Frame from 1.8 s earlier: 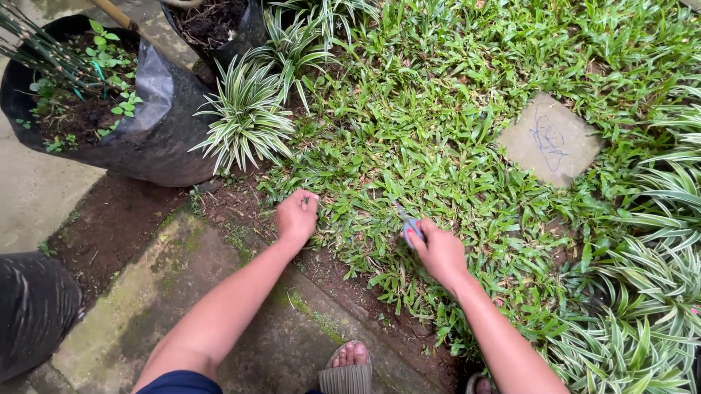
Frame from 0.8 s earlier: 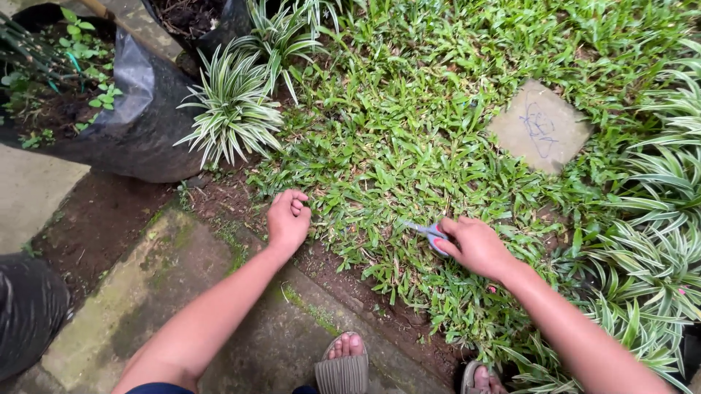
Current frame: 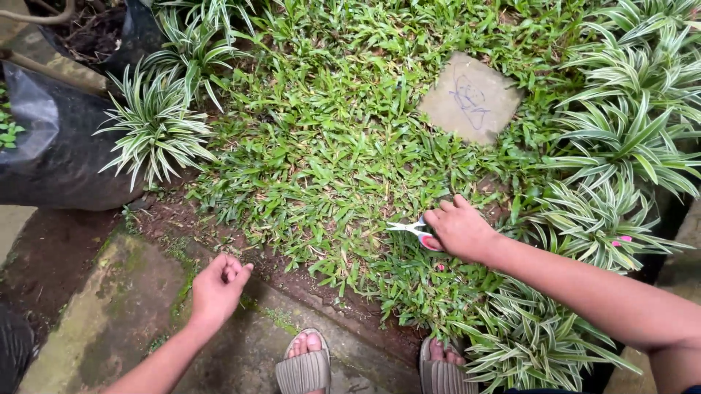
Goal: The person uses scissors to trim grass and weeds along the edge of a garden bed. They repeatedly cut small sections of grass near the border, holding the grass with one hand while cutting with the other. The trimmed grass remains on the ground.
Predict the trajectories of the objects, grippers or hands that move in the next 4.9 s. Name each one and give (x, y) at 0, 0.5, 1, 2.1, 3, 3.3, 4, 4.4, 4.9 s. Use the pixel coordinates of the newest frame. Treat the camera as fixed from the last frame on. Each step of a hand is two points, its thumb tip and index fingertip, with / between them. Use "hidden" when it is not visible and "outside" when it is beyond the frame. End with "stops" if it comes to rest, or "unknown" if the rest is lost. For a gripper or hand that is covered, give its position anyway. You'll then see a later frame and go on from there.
small scissors with blue and red handles: (416, 229) (443, 210) (431, 196) (403, 224) (403, 226) (397, 226) stops
left hand: (248, 269)/(237, 281) (208, 256)/(202, 268) (356, 225)/(355, 213) (373, 219)/(371, 219) stops
right hand: (422, 240)/(434, 226) (443, 227)/(465, 209) (431, 208)/(439, 214) (404, 225)/(413, 241) (405, 236)/(417, 242) (397, 233)/(412, 242) (396, 239)/(413, 241) (402, 236)/(414, 242) (400, 234)/(415, 240)

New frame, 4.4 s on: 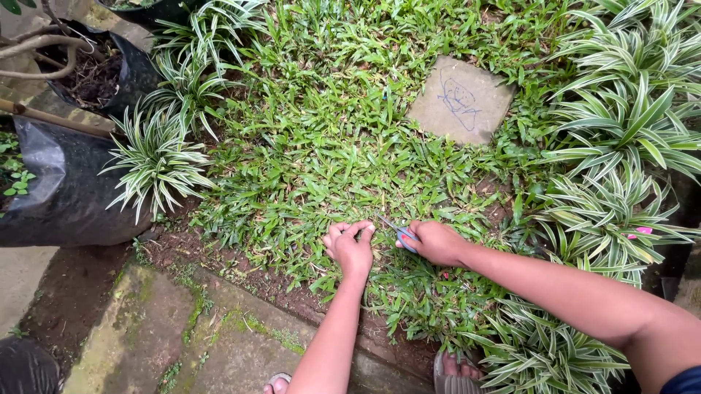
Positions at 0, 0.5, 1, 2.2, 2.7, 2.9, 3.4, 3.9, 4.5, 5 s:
small scissors with blue and red handles: (399, 231) (395, 232) (397, 229) (388, 233) (387, 234) (388, 229) (390, 229) (389, 227) (377, 231) (374, 232)
left hand: (372, 230)/(370, 229) (372, 232)/(372, 231) (369, 231)/(369, 230) (364, 239)/(363, 235) (363, 240)/(364, 232) (363, 242)/(363, 239) (360, 246)/(361, 243) (348, 237)/(352, 228) (358, 240)/(359, 234) (359, 239)/(361, 236)
right hand: (402, 245)/(415, 249) (399, 243)/(416, 247) (401, 239)/(412, 246) (387, 242)/(407, 243) (386, 245)/(405, 247) (389, 238)/(403, 241) (391, 240)/(407, 243) (394, 236)/(408, 243) (376, 219)/(379, 254) (374, 221)/(376, 252)

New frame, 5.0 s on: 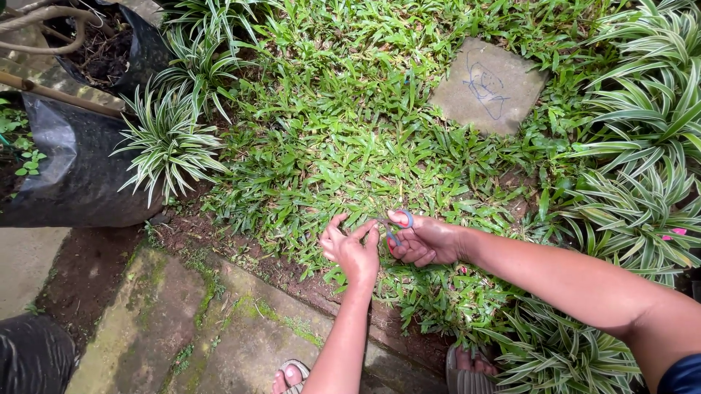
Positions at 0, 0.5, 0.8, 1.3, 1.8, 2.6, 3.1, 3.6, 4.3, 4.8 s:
small scissors with blue and red handles: (391, 224) (395, 228) (394, 230) (406, 229) (399, 227) (402, 227) (395, 221) (400, 225) (405, 230) (409, 219)
left hand: (374, 230)/(376, 227) (376, 232)/(377, 228) (376, 232)/(377, 229) (350, 226)/(352, 220) (354, 228)/(357, 223) (354, 231)/(357, 225) (354, 232)/(357, 227) (356, 232)/(359, 228) (361, 232)/(364, 228) (362, 232)/(365, 227)
right hand: (391, 213)/(392, 244) (395, 226)/(401, 244) (385, 221)/(392, 248) (413, 249)/(427, 238) (411, 239)/(417, 222) (416, 243)/(423, 221) (412, 227)/(416, 218) (415, 234)/(419, 216) (407, 229)/(426, 247) (412, 225)/(424, 239)

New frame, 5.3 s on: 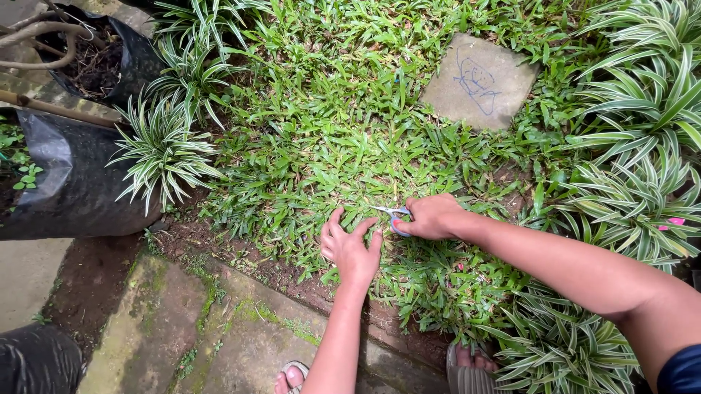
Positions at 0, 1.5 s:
small scissors with blue and red handles: (394, 213) (422, 206)
left hand: (378, 234)/(376, 225) (370, 242)/(366, 243)
right hand: (393, 226)/(415, 223) (425, 217)/(440, 219)

